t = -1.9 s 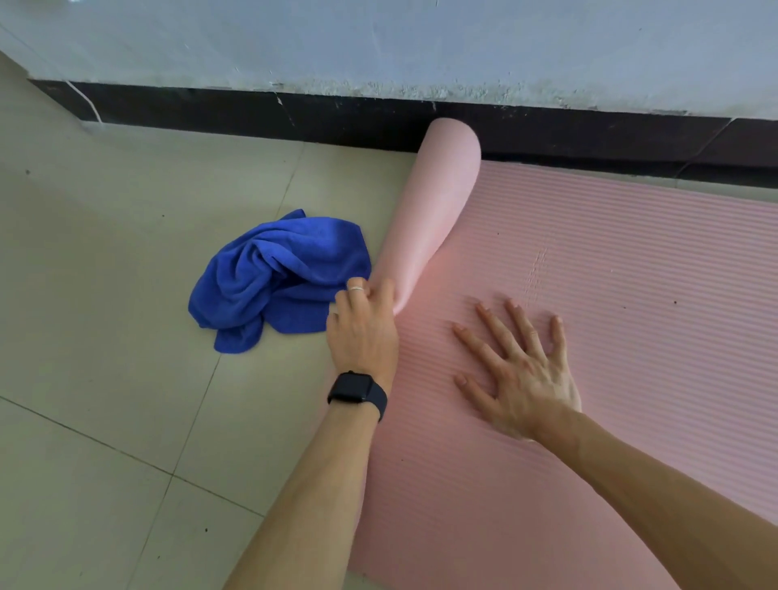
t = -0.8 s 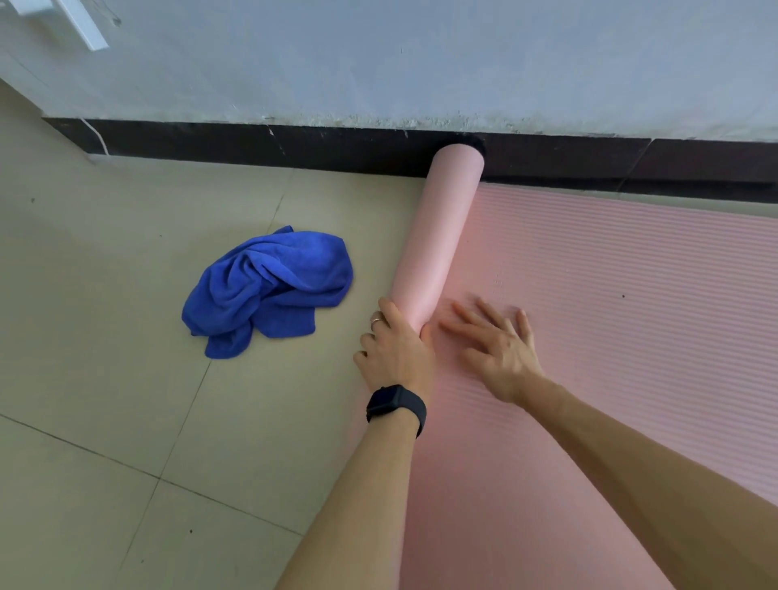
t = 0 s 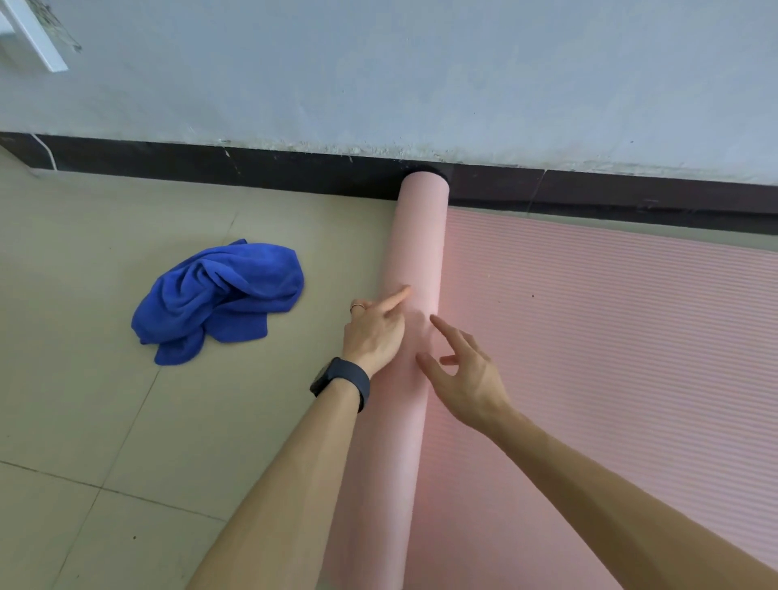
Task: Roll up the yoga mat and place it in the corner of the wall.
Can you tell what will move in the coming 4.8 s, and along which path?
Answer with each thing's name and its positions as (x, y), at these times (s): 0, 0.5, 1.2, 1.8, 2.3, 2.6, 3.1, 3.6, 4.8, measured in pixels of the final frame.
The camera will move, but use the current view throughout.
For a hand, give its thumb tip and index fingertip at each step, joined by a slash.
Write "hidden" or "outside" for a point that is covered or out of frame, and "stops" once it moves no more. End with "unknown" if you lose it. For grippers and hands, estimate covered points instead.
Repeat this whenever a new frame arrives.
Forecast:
pink yoga mat: (498, 335) (515, 350) (614, 381) (657, 428) (773, 448) outside outside outside outside
left hand: (394, 314)/(405, 283) (414, 343)/(392, 312) (505, 355)/(514, 327) (544, 396)/(494, 374) (638, 429)/(659, 405) (714, 475)/(620, 374) outside/(751, 410) outside outside
right hand: (418, 352)/(431, 313) (426, 375)/(441, 328) (532, 405)/(541, 371) (560, 462)/(570, 412) (676, 487)/(682, 426) (744, 515)/(738, 457) outside outside outside

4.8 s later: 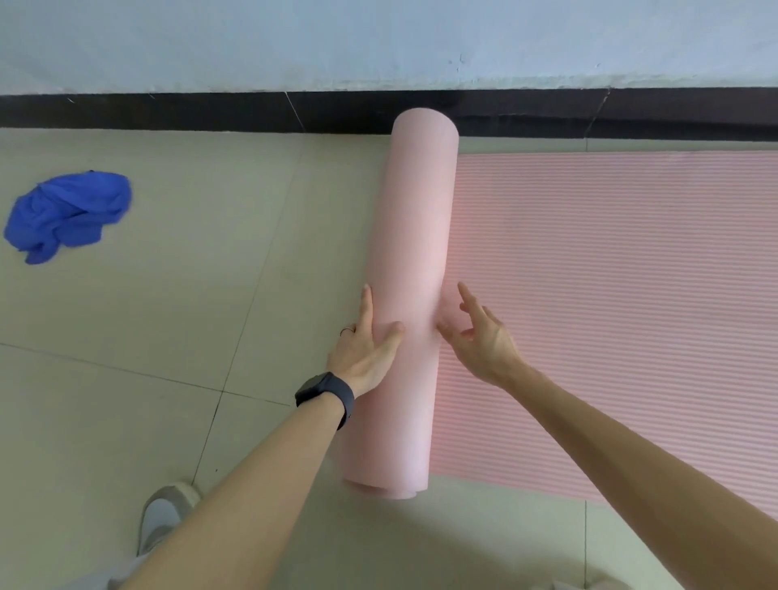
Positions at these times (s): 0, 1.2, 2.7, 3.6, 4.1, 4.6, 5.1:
pink yoga mat: (425, 304) (548, 322) outside outside outside outside outside
left hand: (398, 322)/(364, 285) (497, 335)/(507, 302) (733, 420)/(766, 383) outside outside outside outside
right hand: (438, 321)/(461, 283) (535, 400)/(561, 345) outside outside outside outside outside

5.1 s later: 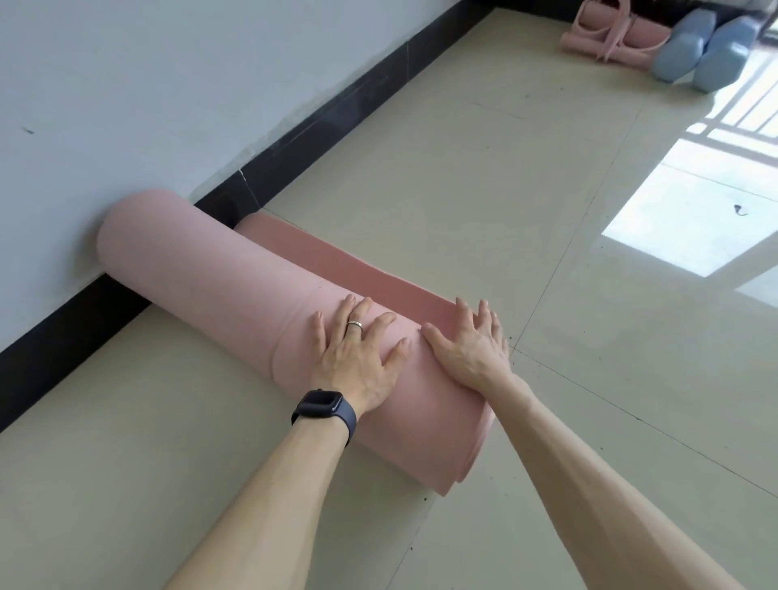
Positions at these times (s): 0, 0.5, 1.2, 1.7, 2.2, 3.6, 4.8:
pink yoga mat: (298, 326) (284, 339) (222, 451) (214, 476) (148, 569) hidden hidden
left hand: (402, 337)/(389, 309) (373, 359)/(375, 322) (192, 424)/(143, 408) (167, 482)/(142, 496) (24, 551)/(78, 534) unknown
right hand: (427, 323)/(461, 297) (402, 371)/(413, 321) (263, 519)/(277, 460) (210, 417)/(253, 374) (95, 566)/(179, 453) unknown

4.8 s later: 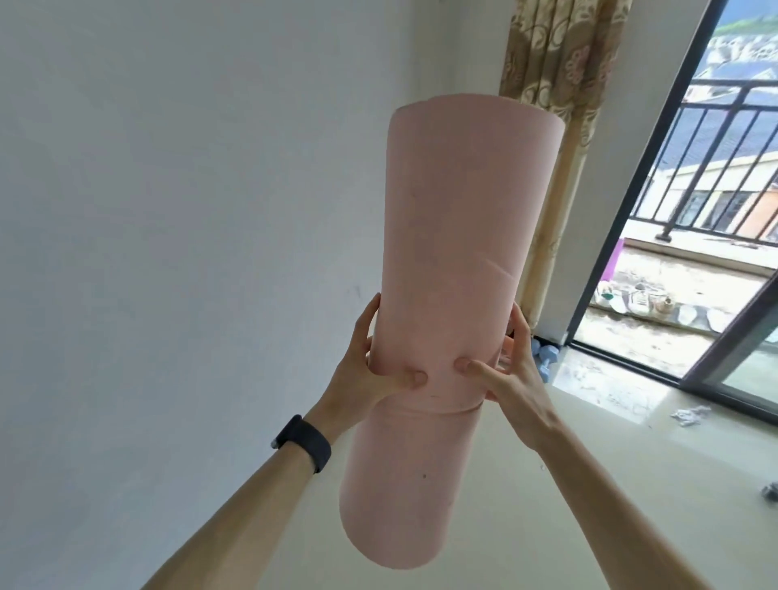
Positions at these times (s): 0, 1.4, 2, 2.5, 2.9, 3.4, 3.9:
pink yoga mat: (438, 328) (485, 218) (454, 240) stops
left hand: (427, 379)/(384, 291) (467, 202)/(469, 212) (441, 235)/(442, 242) (445, 238)/(436, 247) (447, 246)/(436, 243) (448, 245)/(444, 239) (448, 249)/(444, 243)
right hand: (458, 365)/(504, 291) (502, 201)/(496, 220) (467, 247)/(466, 239) (456, 242)/(464, 247) (452, 244)/(460, 240) (464, 245)/(466, 238) (464, 247)/(459, 242)

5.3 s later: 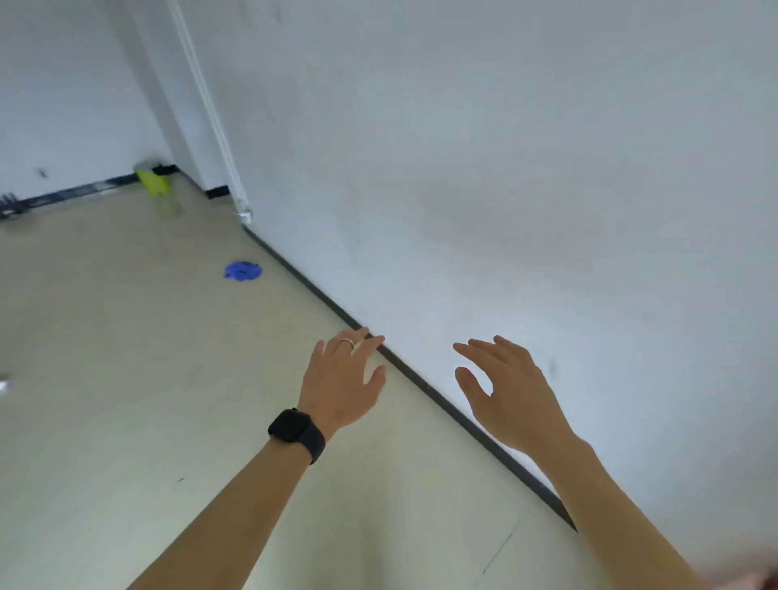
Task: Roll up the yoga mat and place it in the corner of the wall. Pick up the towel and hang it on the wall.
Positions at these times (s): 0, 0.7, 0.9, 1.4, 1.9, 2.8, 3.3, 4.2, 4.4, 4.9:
left hand: (382, 364)/(382, 334) outside outside outside outside outside outside/(4, 198) (147, 198)/(155, 200) (164, 212)/(172, 214) (190, 263)/(199, 263)
right hand: (463, 370)/(455, 343) outside outside outside outside outside (26, 197)/(35, 197) (155, 207)/(164, 211) (166, 221)/(175, 225) (196, 268)/(205, 270)

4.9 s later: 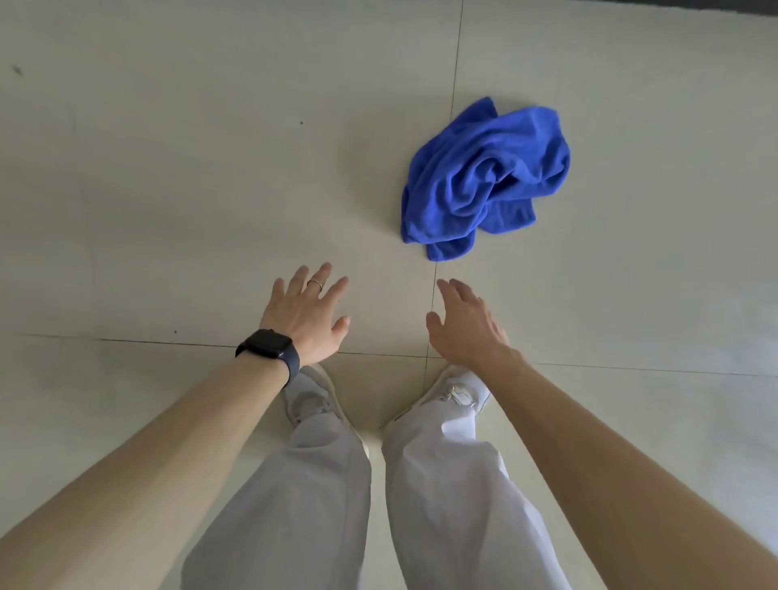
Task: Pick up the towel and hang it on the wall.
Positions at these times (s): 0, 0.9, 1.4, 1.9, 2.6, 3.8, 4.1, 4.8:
blue towel: (483, 178) (483, 178) (482, 197) hidden hidden hidden hidden hidden
left hand: (347, 310)/(343, 269) (367, 287)/(373, 243) (357, 299)/(357, 261) (612, 586)/(684, 311) unknown
right hand: (434, 310)/(442, 276) (456, 288)/(488, 275) (450, 288)/(440, 292) unknown

